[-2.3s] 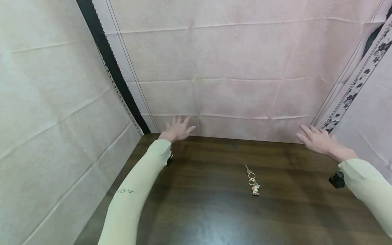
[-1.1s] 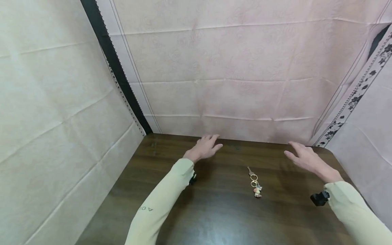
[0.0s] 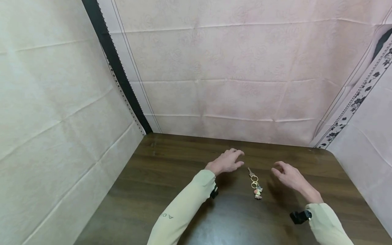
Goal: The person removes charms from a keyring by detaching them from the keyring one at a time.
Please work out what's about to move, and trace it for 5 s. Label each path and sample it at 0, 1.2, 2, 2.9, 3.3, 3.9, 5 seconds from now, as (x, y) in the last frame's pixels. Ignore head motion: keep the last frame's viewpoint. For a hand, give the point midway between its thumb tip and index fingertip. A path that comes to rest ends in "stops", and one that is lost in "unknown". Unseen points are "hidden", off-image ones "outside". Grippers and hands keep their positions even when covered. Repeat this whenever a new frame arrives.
silver key on gold ring: (252, 174) (253, 177) (253, 180) (251, 172) (252, 164) (255, 160) (250, 162)
small figurine charm with clasp: (258, 192) (258, 192) (261, 194) (256, 181) (255, 172) (259, 168) (255, 170)
left hand: (243, 158) (252, 180) (249, 184) (248, 171) (250, 166) (254, 165) (250, 169)
right hand: (271, 168) (257, 184) (258, 188) (256, 172) (256, 164) (257, 158) (253, 160)

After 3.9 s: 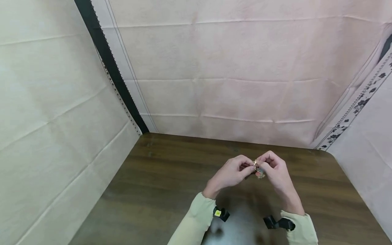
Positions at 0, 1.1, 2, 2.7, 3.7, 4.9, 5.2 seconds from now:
silver key on gold ring: (255, 165) (250, 168) (250, 169) (251, 170) (250, 172) (249, 181) (246, 177)
small figurine charm with clasp: (260, 173) (255, 176) (258, 183) (265, 176) (264, 179) (263, 180) (266, 179)
left hand: (254, 169) (250, 175) (248, 174) (250, 174) (248, 178) (243, 177) (246, 172)
right hand: (258, 162) (254, 165) (251, 169) (251, 171) (251, 175) stops

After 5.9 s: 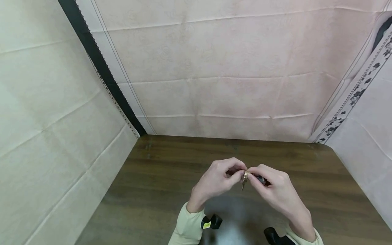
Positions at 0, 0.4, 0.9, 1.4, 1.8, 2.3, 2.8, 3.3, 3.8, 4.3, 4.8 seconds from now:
silver key on gold ring: (244, 181) (244, 180) (243, 175) (242, 178) (241, 178) (242, 174) (241, 181) (244, 176) (240, 179) (240, 180) (229, 167)
left hand: (244, 173) (243, 171) (242, 168) (242, 169) (240, 169) (243, 169) (241, 170) (245, 169) (240, 168) (244, 169) (230, 156)

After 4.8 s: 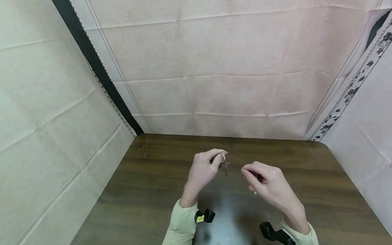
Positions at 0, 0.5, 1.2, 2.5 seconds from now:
silver key on gold ring: (225, 165) (223, 172) (200, 171) (198, 181)
small figurine charm with clasp: (257, 184) (254, 183) (260, 185) (264, 191)
left hand: (225, 154) (225, 164) (203, 164) (199, 175)
right hand: (241, 175) (244, 171) (251, 175) (258, 180)

